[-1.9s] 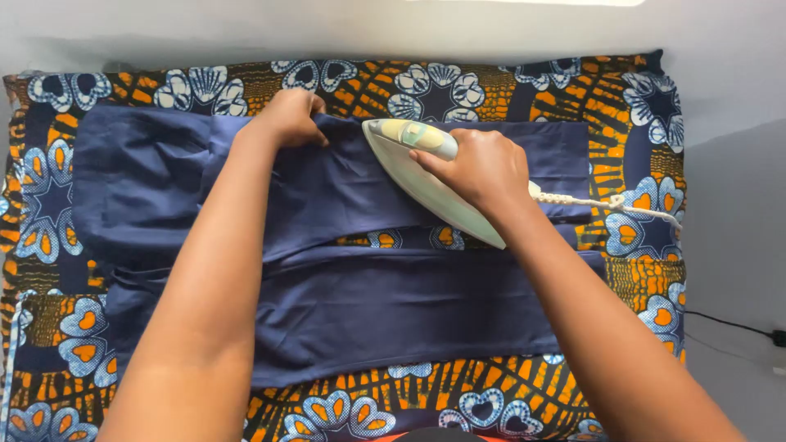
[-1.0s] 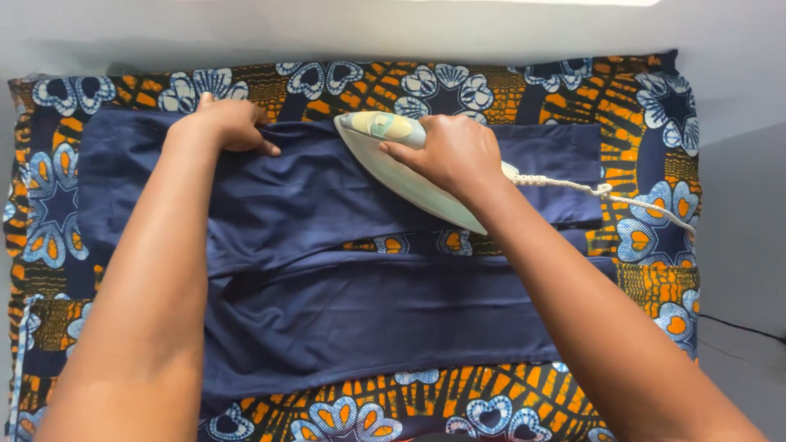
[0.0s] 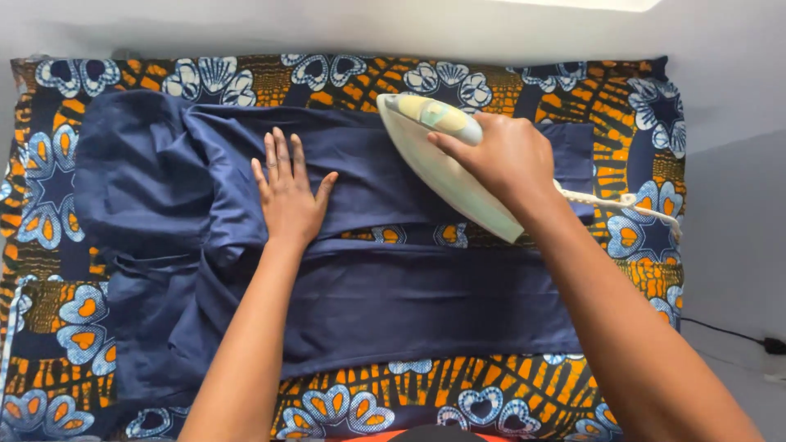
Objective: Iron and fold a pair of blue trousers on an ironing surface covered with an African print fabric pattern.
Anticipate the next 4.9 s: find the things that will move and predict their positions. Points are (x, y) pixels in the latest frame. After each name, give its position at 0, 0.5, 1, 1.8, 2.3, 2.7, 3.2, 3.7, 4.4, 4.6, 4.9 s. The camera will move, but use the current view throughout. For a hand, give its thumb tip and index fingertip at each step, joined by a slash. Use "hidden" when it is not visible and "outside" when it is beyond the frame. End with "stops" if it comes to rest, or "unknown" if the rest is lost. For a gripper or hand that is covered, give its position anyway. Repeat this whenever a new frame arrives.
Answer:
white and green electric iron: (457, 165) (500, 188) (503, 183) (547, 173) (541, 150) (432, 203) (380, 173) (383, 181) (382, 180) (391, 203) (427, 175)
left hand: (336, 173)/(292, 134) (381, 190)/(346, 141) (405, 172)/(384, 129) (409, 179)/(385, 130) (358, 185)/(335, 147) (308, 185)/(289, 153) (300, 184)/(282, 152) (293, 185)/(290, 174) (270, 184)/(261, 151) (252, 164)/(241, 142) (314, 142)/(312, 111)
right hand: (431, 139)/(469, 137) (481, 167)/(514, 165) (481, 165)/(509, 160) (538, 130)/(569, 146) (526, 107)/(534, 127) (406, 181)/(425, 195) (340, 148)/(392, 176) (343, 158)/(390, 170) (337, 168)/(393, 184) (352, 197)/(398, 191) (394, 150)/(430, 166)

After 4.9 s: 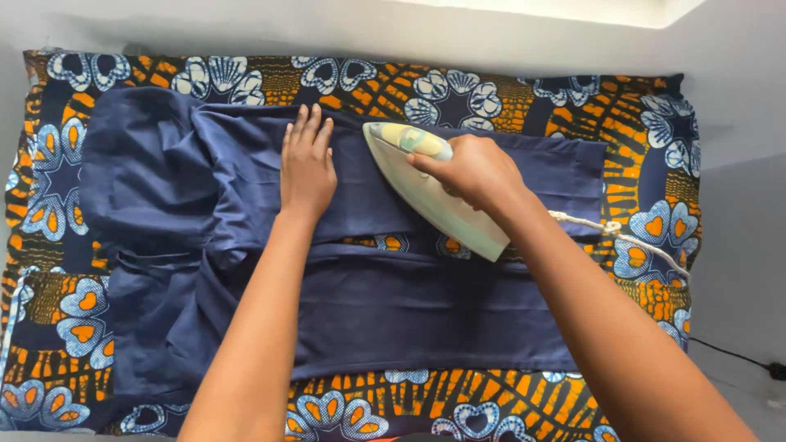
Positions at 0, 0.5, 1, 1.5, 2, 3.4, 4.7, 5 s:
white and green electric iron: (440, 187) (427, 176) (423, 181) (433, 171) (533, 193) (411, 237) (530, 242) (539, 238)
left hand: (328, 147)/(328, 117) (326, 117)/(312, 113) (341, 117)/(331, 113) (341, 188)/(317, 150) (338, 196)/(314, 156) (296, 194)/(293, 165) (299, 190)/(293, 164) (321, 189)/(299, 160)
right hand: (409, 160)/(443, 178) (394, 151)/(433, 175) (393, 169)/(437, 184) (400, 150)/(442, 170) (485, 178)/(532, 196) (377, 258)/(409, 239) (505, 225)/(537, 245) (512, 210)/(541, 237)

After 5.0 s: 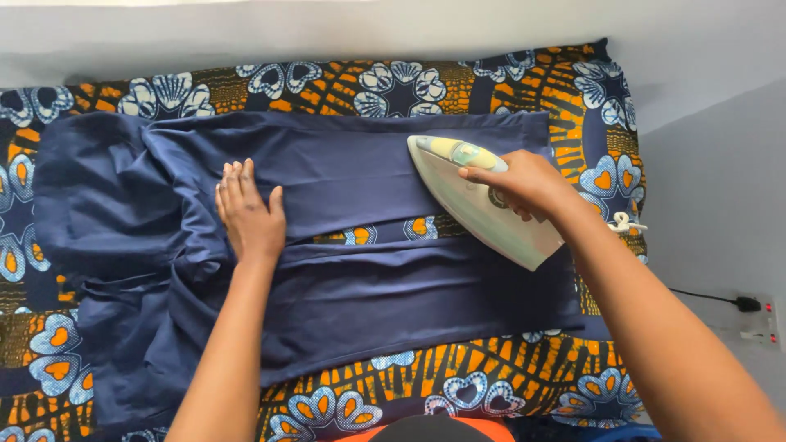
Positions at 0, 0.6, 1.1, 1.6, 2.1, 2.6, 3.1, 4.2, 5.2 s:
white and green electric iron: (491, 199) (466, 170) (493, 162) (481, 195) (569, 175) (618, 171) (623, 161) (626, 160) (548, 152)
navy blue trousers: (297, 243) (297, 243) (297, 243) (297, 243) (297, 243) (297, 243) (318, 226) (294, 251) (294, 251)
left hand: (277, 187)/(251, 162) (386, 163)/(365, 119) (392, 168)/(360, 118) (380, 159)/(366, 119) (419, 177)/(406, 135) (439, 180)/(425, 143) (528, 125)/(531, 111) (534, 175)/(531, 136) (424, 186)/(385, 144)
right hand: (461, 176)/(495, 198) (441, 137)/(473, 170) (479, 115)/(501, 157) (458, 158)/(486, 200) (570, 122)/(581, 158) (620, 124)/(634, 159) (616, 114)/(630, 153) (618, 117)/(626, 153) (548, 105)/(552, 127)

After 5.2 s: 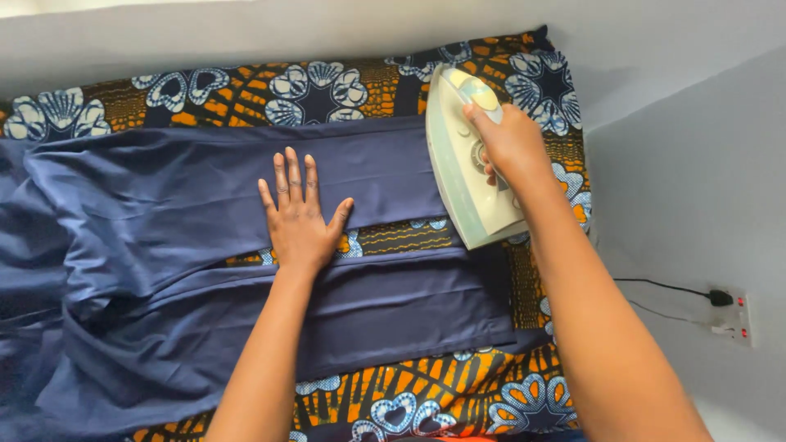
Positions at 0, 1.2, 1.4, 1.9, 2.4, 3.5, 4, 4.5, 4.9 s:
white and green electric iron: (476, 158) (390, 182) (382, 172) (382, 185) (310, 190) (212, 211) (265, 210) (312, 195) (303, 201)
left hand: (351, 199)/(306, 156) (262, 272)/(239, 247) (263, 271)/(242, 246) (262, 271)/(241, 247) (257, 271)/(236, 248) (241, 268)/(231, 272) (248, 273)/(240, 274) (252, 271)/(241, 273) (263, 270)/(249, 273)
right hand: (468, 109)/(482, 130) (364, 162)/(395, 167) (350, 149)/(382, 155) (356, 159)/(389, 163) (265, 164)/(316, 173) (146, 213)/(226, 190) (203, 209)/(277, 193) (260, 196)/(326, 185) (241, 210)/(309, 190)

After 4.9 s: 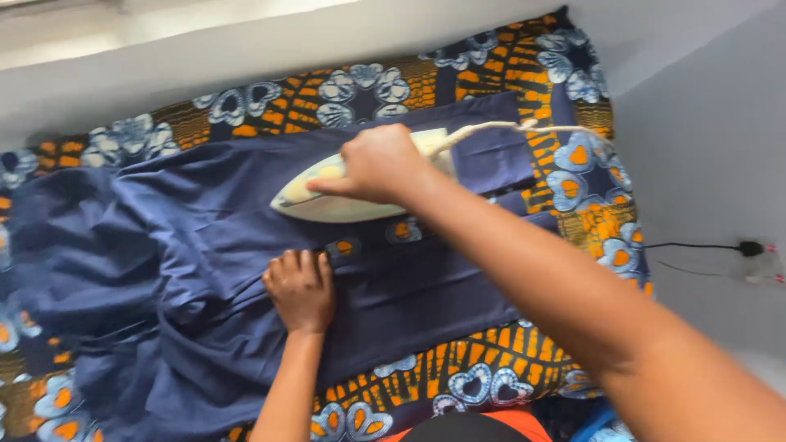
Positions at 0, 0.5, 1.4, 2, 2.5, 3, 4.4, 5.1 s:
white and green electric iron: (362, 179) (397, 168) (451, 136) (517, 158) (550, 162) (498, 262) (459, 291) (525, 278)
left hand: (323, 255)/(309, 260) (323, 255)/(309, 259) (344, 215)/(323, 184) (334, 271)/(329, 258) (335, 268)/(321, 255) (326, 264)/(317, 252) (308, 331)/(286, 304) (306, 333)/(286, 306)
right hand: (311, 191)/(363, 170) (352, 171)/(406, 159) (407, 117)/(452, 112) (497, 119)/(533, 146) (533, 117)/(560, 141) (481, 274)/(514, 250) (429, 308)/(463, 275) (502, 280)/(530, 259)

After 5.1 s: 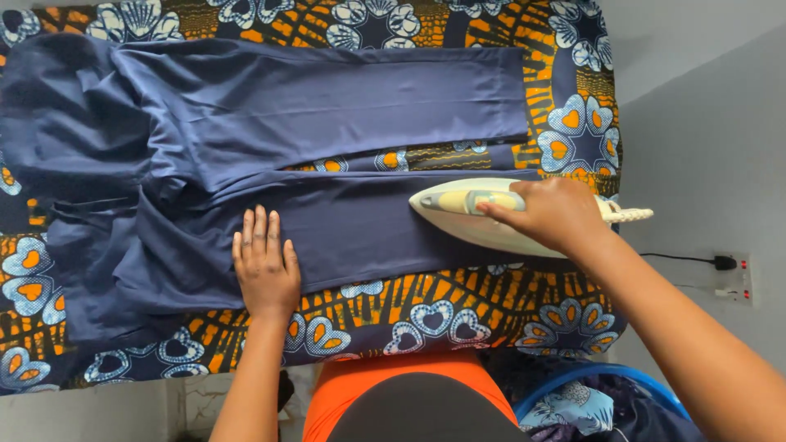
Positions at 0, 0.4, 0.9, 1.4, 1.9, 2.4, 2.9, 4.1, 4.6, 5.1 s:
white and green electric iron: (506, 216) (527, 213) (546, 217) (555, 209) (539, 211) (541, 230) (561, 235) (477, 145) (474, 128) (519, 93)
left hand: (288, 241)/(272, 212) (288, 240)/(273, 211) (288, 241)/(272, 211) (288, 242)/(273, 212) (329, 229)/(317, 194) (416, 239)/(397, 190) (412, 238)/(394, 189) (397, 176)/(376, 130) stops
right hand: (482, 211)/(514, 203) (508, 216)/(537, 199) (532, 216)/(552, 197) (546, 201)/(568, 187) (524, 195)/(553, 196) (537, 207)/(563, 215) (558, 209)/(578, 217) (464, 113)/(497, 124) (462, 87)/(494, 100) (502, 58)/(539, 58)

